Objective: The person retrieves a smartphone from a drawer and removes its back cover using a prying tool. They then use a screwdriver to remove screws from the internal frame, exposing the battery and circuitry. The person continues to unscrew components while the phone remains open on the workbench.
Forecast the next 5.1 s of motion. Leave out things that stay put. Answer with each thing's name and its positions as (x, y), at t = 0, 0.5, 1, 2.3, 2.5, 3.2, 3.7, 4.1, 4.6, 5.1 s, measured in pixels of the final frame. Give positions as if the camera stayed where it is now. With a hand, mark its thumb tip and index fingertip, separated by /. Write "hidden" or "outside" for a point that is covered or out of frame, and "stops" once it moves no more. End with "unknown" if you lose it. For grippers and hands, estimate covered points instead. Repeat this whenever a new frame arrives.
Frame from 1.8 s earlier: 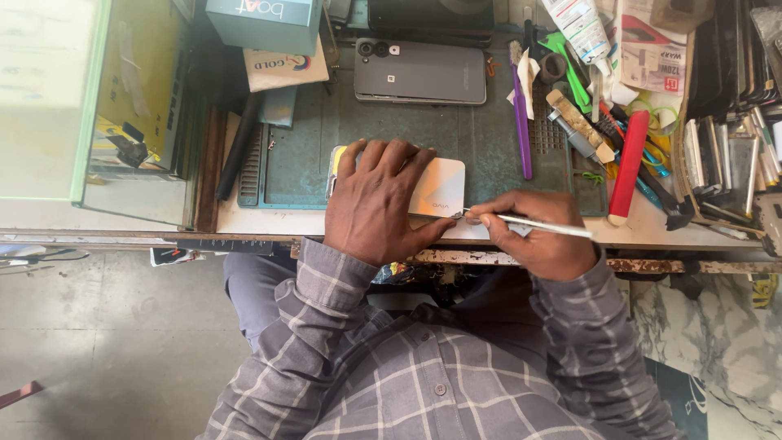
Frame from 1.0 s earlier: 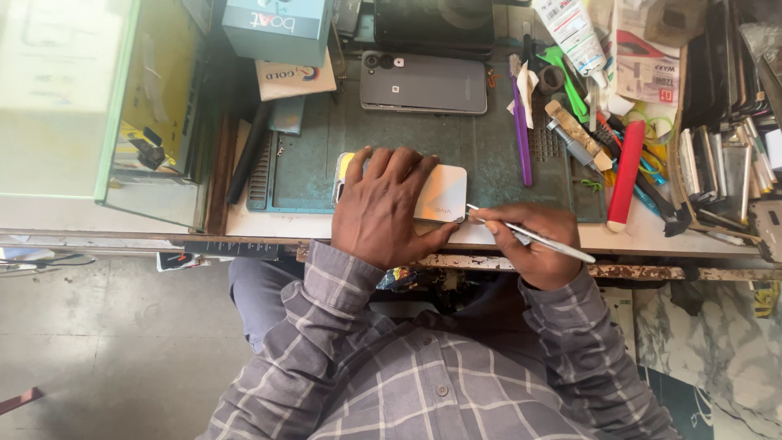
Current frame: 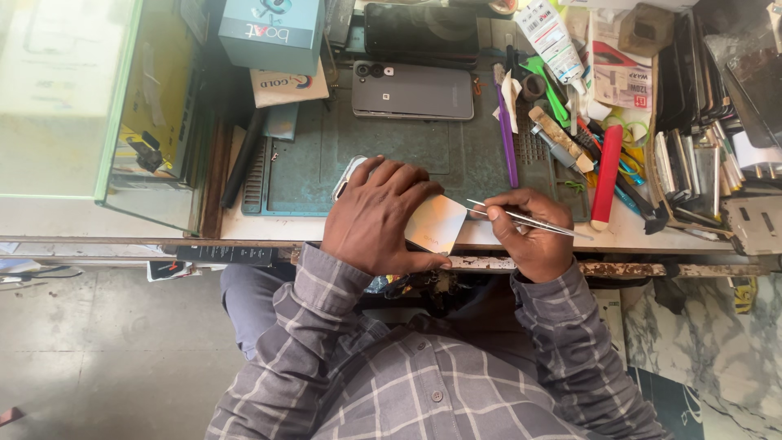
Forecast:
iridescent phone back cover with grey inner side: (402, 205) (401, 207) (404, 206) (280, 160) (330, 176) (487, 251) (442, 181) (447, 159) (432, 183) (402, 193)
smartphone body with exposed battery: hidden hidden hidden (408, 189) (405, 190) (405, 190) (405, 190) (405, 190) (377, 194) (406, 195)
metal tweezers: (528, 220) (526, 228) (531, 227) (494, 205) (520, 217) (588, 257) (520, 249) (532, 206) (517, 188) (470, 171)
left hand: (450, 269)/(435, 187) (446, 271)/(433, 188) (449, 268)/(434, 181) (312, 185)/(301, 118) (302, 233)/(371, 171) (346, 251)/(394, 163) (400, 202)/(400, 161) (408, 205)/(385, 137) (389, 232)/(334, 127) (387, 226)/(352, 156)
right hand: (492, 210)/(493, 203) (484, 218)/(484, 212) (497, 221)/(496, 205) (453, 225)/(472, 194) (483, 203)/(484, 189) (541, 263)/(557, 245) (462, 271)/(493, 235) (485, 193)/(515, 182) (479, 162)/(486, 157) (444, 171)/(442, 160)

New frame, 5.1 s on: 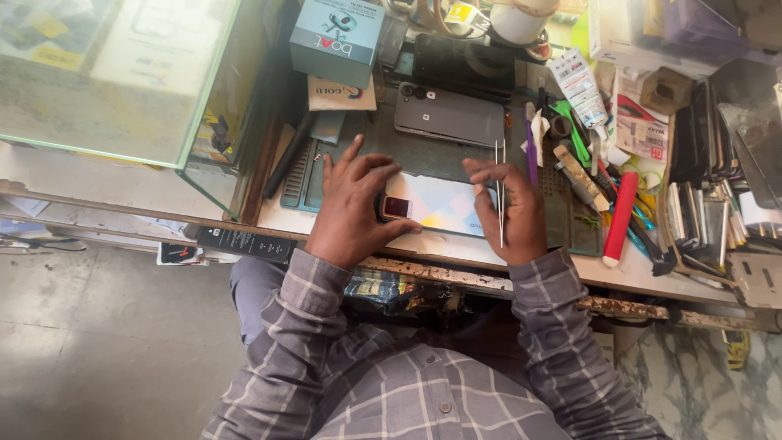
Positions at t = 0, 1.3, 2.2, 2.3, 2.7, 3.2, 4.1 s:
iridescent phone back cover with grey inner side: (436, 205) (481, 198) hidden hidden hidden hidden (440, 193)
smartphone body with exposed battery: (436, 208) (483, 200) (489, 200) (488, 200) (484, 201) (480, 194) (440, 197)
metal tweezers: (501, 193) (544, 253) (566, 243) (565, 244) (560, 244) (552, 232) (502, 233)
left hand: (418, 234)/(396, 165) (431, 205)/(424, 144) (422, 181)/(417, 176) (423, 180)/(416, 176) (421, 178)/(413, 177) (430, 186)/(416, 166) (406, 178)/(400, 145)
right hand: (476, 190)/(477, 180) (473, 247)/(524, 237) (542, 213)/(537, 203) (541, 212)/(535, 208) (533, 214)/(531, 211) (525, 220)/(529, 208) (461, 262)/(482, 212)

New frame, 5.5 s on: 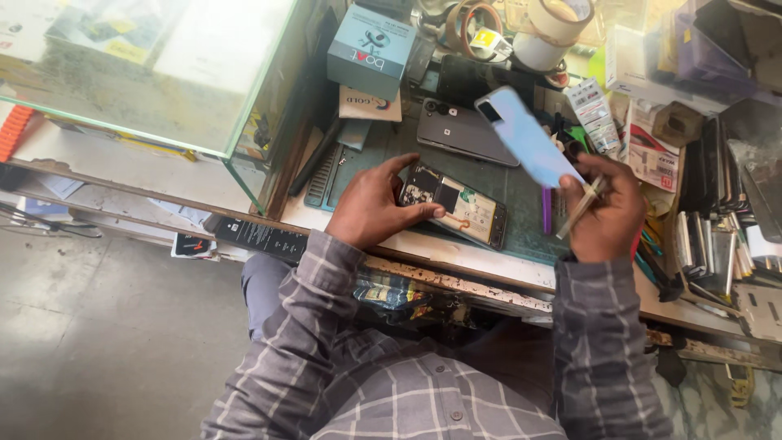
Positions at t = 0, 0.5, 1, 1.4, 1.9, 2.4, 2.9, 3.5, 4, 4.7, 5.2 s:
iridescent phone back cover with grey inner side: (528, 138) (483, 133) (488, 138) stops
metal tweezers: (579, 209) (533, 193) (569, 174) (593, 162) (587, 167) stops
small grey screwdriver: hidden hidden hidden hidden (617, 198) (620, 190) (560, 216) (547, 224) (546, 227) (548, 227) (548, 221)
left hand: (440, 215)/(414, 154) (426, 227)/(414, 152) (428, 230)/(413, 161) (430, 228)/(418, 162) (432, 227)/(419, 159) (423, 227)/(417, 162) (441, 234)/(423, 158) stops
right hand: (562, 179)/(581, 164) (527, 179)/(524, 162) (578, 159)/(583, 184) (560, 186)/(581, 194) (617, 210)/(631, 198) (611, 200)/(621, 193) (546, 222)/(599, 183) (532, 234)/(572, 194) (528, 232)/(561, 197) (548, 229)/(567, 198) (552, 225)/(571, 191)

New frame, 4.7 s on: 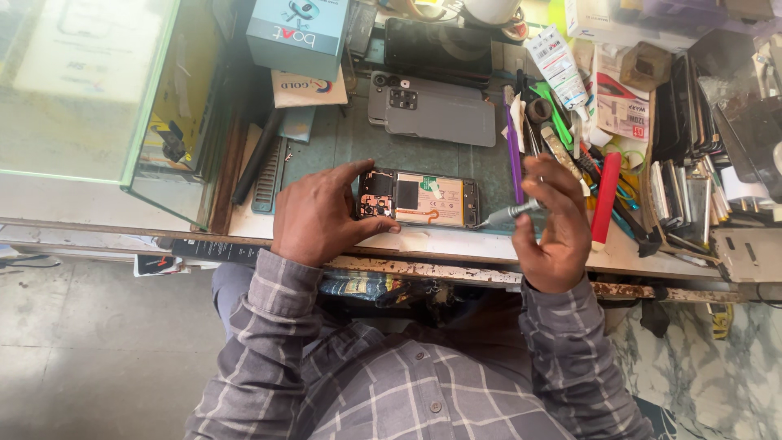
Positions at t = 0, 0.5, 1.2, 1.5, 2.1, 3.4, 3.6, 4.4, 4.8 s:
small grey screwdriver: (510, 214) (509, 206) (507, 209) (507, 209) (503, 207) (503, 208) (504, 206) (506, 206) (466, 185)
right hand: (511, 215)/(526, 181) (515, 210)/(530, 172) (518, 208)/(523, 172) (508, 214)/(523, 171) (496, 218)/(519, 169) (498, 215)/(514, 166) (498, 218)/(520, 165) (500, 215)/(526, 159) (454, 194)/(481, 134)

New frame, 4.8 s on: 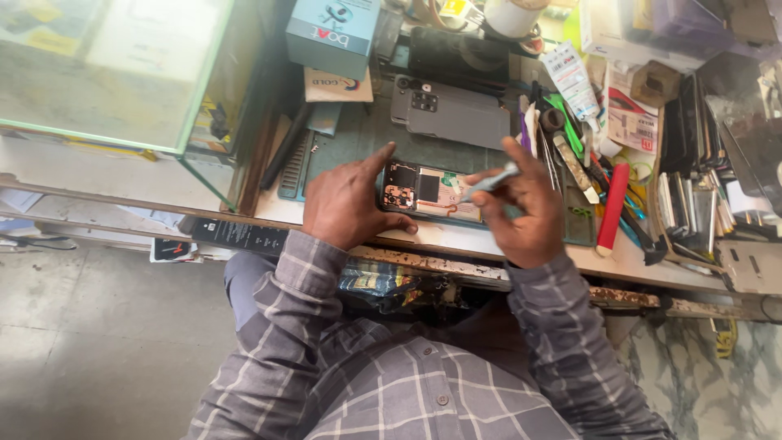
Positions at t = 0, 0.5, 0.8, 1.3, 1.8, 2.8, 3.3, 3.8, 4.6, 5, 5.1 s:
smartphone body with exposed battery: (439, 193) (442, 193) (443, 192) (443, 191) (442, 193) (443, 192) (442, 194) (441, 193) (447, 187) (429, 174) (433, 175)
small grey screwdriver: (489, 183) (468, 183) (456, 184) (463, 186) (454, 190) (445, 185) (440, 186) (440, 184) (450, 178) (443, 159) (449, 160)
left hand: (411, 231)/(390, 153) (414, 222)/(393, 156) (417, 221)/(394, 155) (415, 219)/(393, 157) (415, 218)/(394, 158) (416, 222)/(393, 157) (414, 220)/(394, 157) (414, 220)/(393, 159) (424, 215)/(400, 153) (416, 200)/(389, 137) (419, 202)/(393, 137)
right hand: (476, 192)/(507, 136) (451, 196)/(483, 139) (441, 198)/(469, 141) (449, 198)/(483, 145) (439, 199)/(468, 149) (430, 199)/(444, 149) (462, 192)/(446, 148) (462, 189)/(447, 146) (463, 183)/(454, 141) (445, 183)/(429, 152) (452, 184)/(437, 153)

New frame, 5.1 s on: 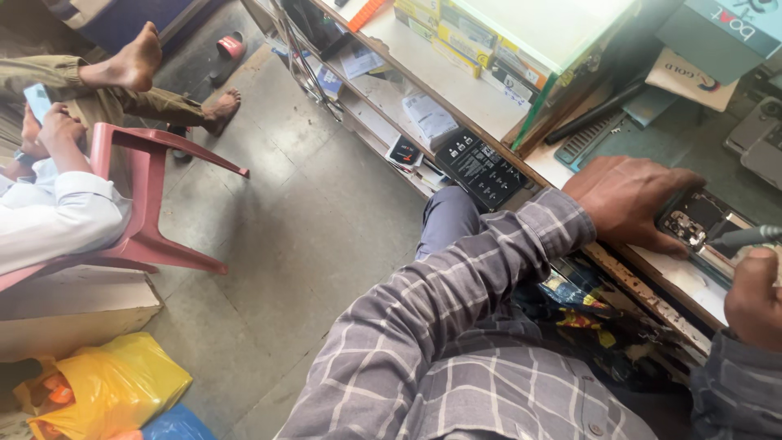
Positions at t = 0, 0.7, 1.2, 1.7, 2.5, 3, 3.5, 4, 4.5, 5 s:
smartphone body with exposed battery: (725, 241) (722, 266) (725, 263) (724, 265) (741, 272) (744, 271) (737, 264) (739, 287) (729, 301) (744, 244)
small grey screwdriver: (748, 237) (755, 260) (756, 256) outside outside outside outside outside outside outside
left hand: (684, 256)/(700, 177) (671, 272)/(690, 200) (671, 269)/(691, 195) (671, 271)/(688, 196) (679, 274)/(698, 197) (681, 273)/(704, 196) (677, 264)/(698, 188) (671, 292)/(691, 203) (667, 307)/(685, 227) (684, 255)/(713, 178)
right hand: (727, 263)/(738, 221) (760, 272)/outside (748, 267)/outside outside outside outside outside outside outside outside

